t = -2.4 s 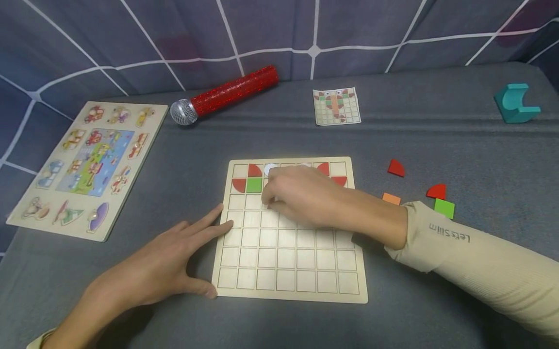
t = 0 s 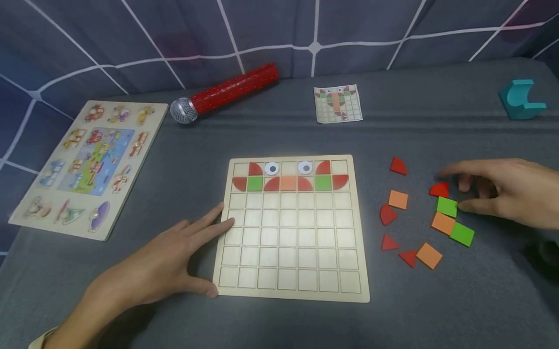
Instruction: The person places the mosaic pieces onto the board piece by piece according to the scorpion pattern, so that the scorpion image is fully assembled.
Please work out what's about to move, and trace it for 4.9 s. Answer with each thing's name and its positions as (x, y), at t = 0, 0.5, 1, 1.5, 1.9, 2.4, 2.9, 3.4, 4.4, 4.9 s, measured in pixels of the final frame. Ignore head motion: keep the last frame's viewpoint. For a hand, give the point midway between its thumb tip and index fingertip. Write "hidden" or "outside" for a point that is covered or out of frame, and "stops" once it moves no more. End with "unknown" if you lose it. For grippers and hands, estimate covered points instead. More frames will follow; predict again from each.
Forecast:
green square tile: (447, 207) (445, 206) (420, 201) (351, 201) (295, 203) (273, 202) stops
right hand: (452, 191) (443, 203) (426, 202) (351, 205) (294, 205) (272, 201) (270, 201) (283, 206) (409, 208) (405, 207)

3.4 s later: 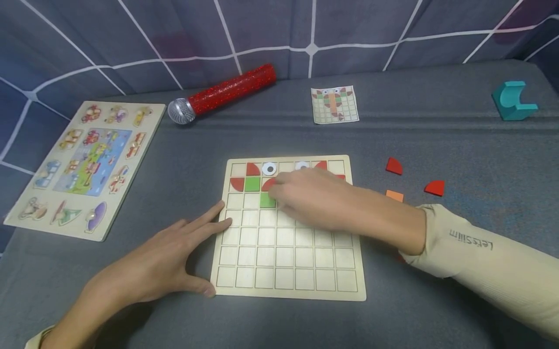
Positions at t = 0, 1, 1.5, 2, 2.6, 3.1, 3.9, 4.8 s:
orange square tile: (395, 197) (395, 197) (395, 197) (393, 199) (351, 197) (291, 201) (284, 201) (285, 199)
right hand: (280, 206) (405, 208) (400, 207) (393, 206) (347, 202) (288, 203) (281, 202) (364, 218)

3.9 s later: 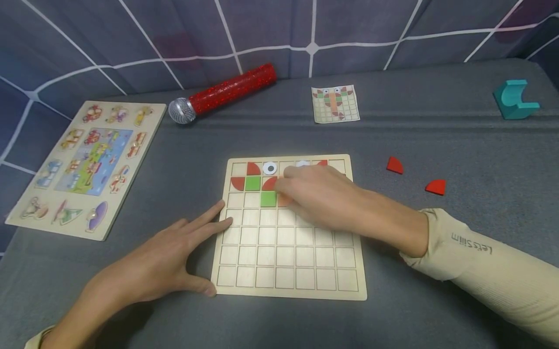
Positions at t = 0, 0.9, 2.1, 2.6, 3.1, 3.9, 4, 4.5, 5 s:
green square tile: hidden hidden (458, 231) (423, 212) (327, 202) (303, 199) stops
right hand: (282, 202) (364, 217) (450, 230) (422, 219) (327, 208) (304, 202) (305, 202) (308, 206) (312, 205)

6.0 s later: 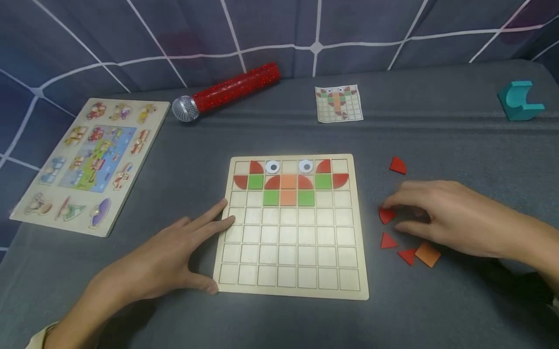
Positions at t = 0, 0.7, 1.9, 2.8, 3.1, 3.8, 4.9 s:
red quarter-circle tile: (387, 214) (387, 213) (354, 213) (270, 216) stops
right hand: (389, 224) (380, 218) (349, 221) (269, 219) (270, 217) (264, 220) (292, 214)

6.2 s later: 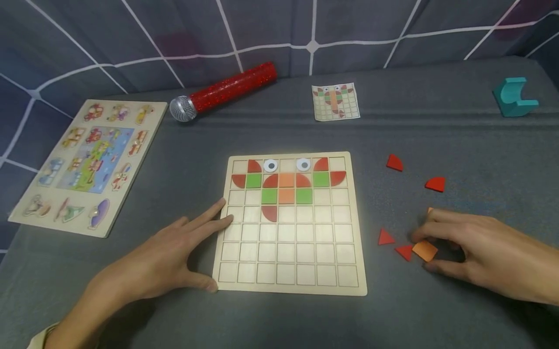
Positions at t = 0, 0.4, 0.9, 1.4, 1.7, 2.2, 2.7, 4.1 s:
orange square tile: (425, 250) (427, 252) (427, 249) (385, 235) (345, 225) (290, 216) (285, 214) (286, 213)
right hand: (422, 264) (424, 262) (422, 257) (383, 245) (341, 236) (290, 224) (285, 218) (362, 196)

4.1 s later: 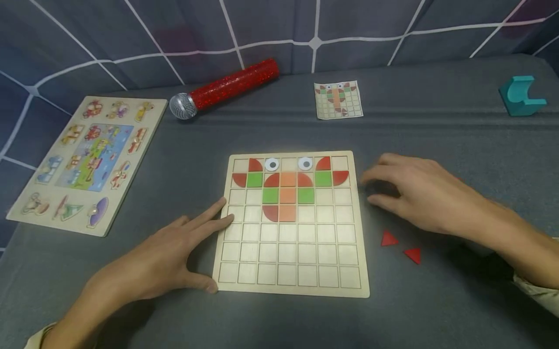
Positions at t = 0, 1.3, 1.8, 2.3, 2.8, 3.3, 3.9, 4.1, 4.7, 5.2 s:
red quarter-circle tile: hidden (420, 191) (382, 208) (352, 213) (309, 214) (308, 211) (305, 213) (305, 213) (305, 214) (299, 229)
right hand: (365, 196) (414, 196) (377, 220) (347, 223) (311, 217) (313, 212) (305, 215) (305, 217) (305, 220) (298, 221)

